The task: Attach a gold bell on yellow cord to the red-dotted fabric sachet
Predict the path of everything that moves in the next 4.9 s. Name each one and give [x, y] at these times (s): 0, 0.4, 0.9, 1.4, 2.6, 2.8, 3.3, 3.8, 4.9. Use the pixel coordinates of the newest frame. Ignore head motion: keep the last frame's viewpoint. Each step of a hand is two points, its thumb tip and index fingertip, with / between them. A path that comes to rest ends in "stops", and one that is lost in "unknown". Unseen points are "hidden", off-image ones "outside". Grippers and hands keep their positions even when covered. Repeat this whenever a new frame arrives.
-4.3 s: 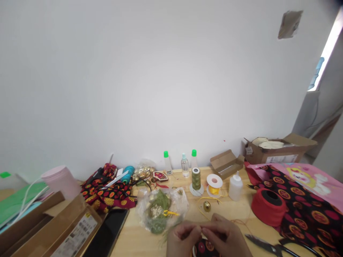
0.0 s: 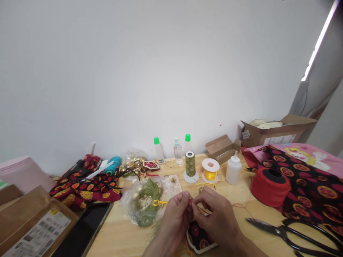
red-dotted fabric sachet: [200, 236] [200, 236] [200, 236] [200, 236] [199, 228] [202, 243] outside [218, 240] [172, 241]
thin red and yellow cord: [192, 201] [192, 201] [190, 199] [189, 200] [198, 197] [210, 197] [216, 196] [209, 172] [205, 206]
tiny gold bell: [191, 198] [191, 198] [189, 199] hidden hidden [215, 213] [213, 207] [209, 199] [198, 209]
left hand: [190, 192]/[191, 203] [190, 192]/[192, 202] [189, 192]/[189, 202] [190, 191]/[189, 203] [192, 185]/[193, 198] [208, 177]/[211, 185] [205, 151]/[210, 152] [214, 200]/[214, 178] [200, 207]/[199, 213]
right hand: [196, 202]/[195, 208] [196, 201]/[194, 206] [194, 201]/[190, 204] [190, 202]/[188, 208] [205, 208]/[206, 212] [214, 215]/[207, 208] [202, 166]/[201, 178] [205, 146]/[202, 148] [201, 193]/[200, 197]

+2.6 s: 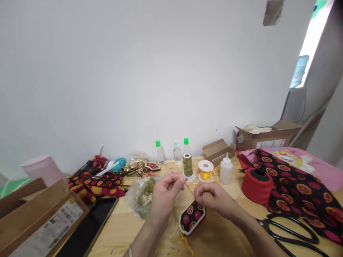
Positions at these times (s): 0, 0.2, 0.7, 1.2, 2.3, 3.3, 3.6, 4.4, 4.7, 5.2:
red-dotted fabric sachet: [192, 217] [195, 229] [210, 242] [204, 226] [170, 230] [173, 231] [170, 231] [170, 233] [170, 233] [171, 236]
thin red and yellow cord: [191, 190] [199, 188] [198, 180] [196, 166] [199, 200] [188, 205] [189, 205] [190, 206] [194, 204] [193, 206]
tiny gold bell: hidden [205, 203] [201, 196] [196, 187] [193, 203] hidden hidden hidden hidden hidden
left hand: [186, 178]/[186, 189] [197, 171]/[199, 178] [191, 150]/[196, 151] [198, 186]/[202, 172] [194, 201]/[194, 207] [189, 196]/[189, 192] [189, 195]/[189, 191] [187, 195]/[189, 192] [187, 197]/[190, 194] [193, 210]/[193, 198]
right hand: [197, 200]/[198, 203] [203, 204]/[199, 200] [189, 160]/[189, 169] [192, 147]/[191, 148] [195, 189]/[195, 193] [191, 208]/[187, 211] [198, 203]/[195, 205] [198, 206]/[194, 200] [201, 202]/[198, 207] [201, 202]/[197, 202]

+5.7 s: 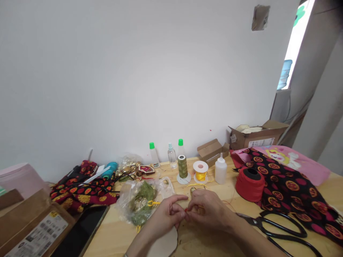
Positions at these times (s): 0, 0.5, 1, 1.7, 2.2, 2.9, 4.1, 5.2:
red-dotted fabric sachet: [167, 243] [167, 243] [165, 241] [162, 241] [161, 241] [164, 239] [208, 232] [252, 242]
thin red and yellow cord: [187, 211] [192, 205] [197, 202] [195, 208] [189, 206] [194, 198] [182, 196] [206, 215]
left hand: [189, 212]/[189, 200] [189, 215]/[188, 198] [187, 217]/[185, 199] [187, 210]/[187, 218] [187, 208]/[185, 223] [197, 199]/[202, 206] [173, 182]/[171, 182] [187, 194]/[189, 195]
right hand: [189, 212]/[189, 214] [203, 199]/[199, 203] [215, 192]/[213, 195] [210, 186]/[205, 188] [196, 201]/[199, 212] [198, 192]/[191, 196] [192, 205]/[191, 211] [227, 222]/[221, 220]

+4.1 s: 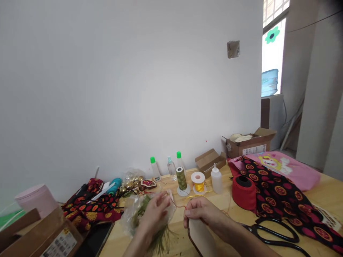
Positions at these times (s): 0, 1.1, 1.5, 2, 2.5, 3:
red-dotted fabric sachet: [202, 238] [248, 249] [248, 233] stops
thin red and yellow cord: [180, 206] [202, 225] [188, 205] [191, 208] stops
left hand: [171, 194]/[170, 194] [184, 205]/[187, 206] [188, 198]/[193, 198] [189, 203]/[190, 208] [182, 197]/[189, 195] [191, 205]/[191, 209]
right hand: [187, 213]/[187, 220] [222, 230]/[217, 229] [186, 202]/[192, 218] [189, 204]/[191, 219] [190, 201]/[193, 214] [188, 204]/[187, 213]

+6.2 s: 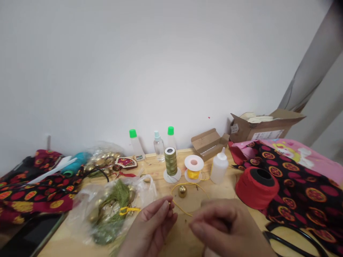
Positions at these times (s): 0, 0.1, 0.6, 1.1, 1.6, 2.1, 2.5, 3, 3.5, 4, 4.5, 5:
red-dotted fabric sachet: [211, 252] [211, 252] hidden hidden hidden hidden hidden hidden hidden outside hidden hidden
thin red and yellow cord: [188, 223] [183, 207] [175, 206] [177, 209] [176, 210] [177, 210] [175, 210] [174, 210] [176, 209] [190, 226] [210, 228] [207, 159]
left hand: [171, 206]/[169, 199] [169, 205]/[168, 197] [168, 204]/[168, 197] [174, 207]/[173, 202] [173, 207]/[173, 205] [175, 209]/[173, 204] [174, 206]/[174, 211] [175, 205]/[175, 212] [176, 206]/[178, 205] [176, 183]/[180, 196] [198, 149]/[205, 148] [213, 191]/[222, 190]
right hand: [195, 229]/[190, 236] [187, 204]/[183, 210] [182, 207]/[178, 210] [183, 208]/[179, 214] [182, 211]/[177, 216] [181, 209]/[176, 214] [180, 211]/[174, 215] [176, 212]/[170, 211] [175, 208]/[173, 213] [190, 207]/[177, 193] [198, 165]/[187, 181] unknown

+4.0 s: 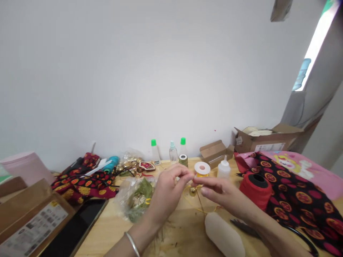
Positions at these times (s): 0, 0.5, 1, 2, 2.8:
red-dotted fabric sachet: [224, 235] [220, 227] [208, 210] [203, 247] outside
thin red and yellow cord: [200, 200] [208, 183] [208, 156] [207, 184] [193, 192]
left hand: [191, 173]/[193, 182] [203, 149]/[207, 150] [212, 174]/[219, 176] [215, 229]/[216, 212] [201, 199]/[214, 211]
right hand: [200, 189]/[190, 183] [203, 157]/[198, 165] [214, 138]/[208, 144] [206, 151]/[204, 156] [194, 200]/[193, 206]

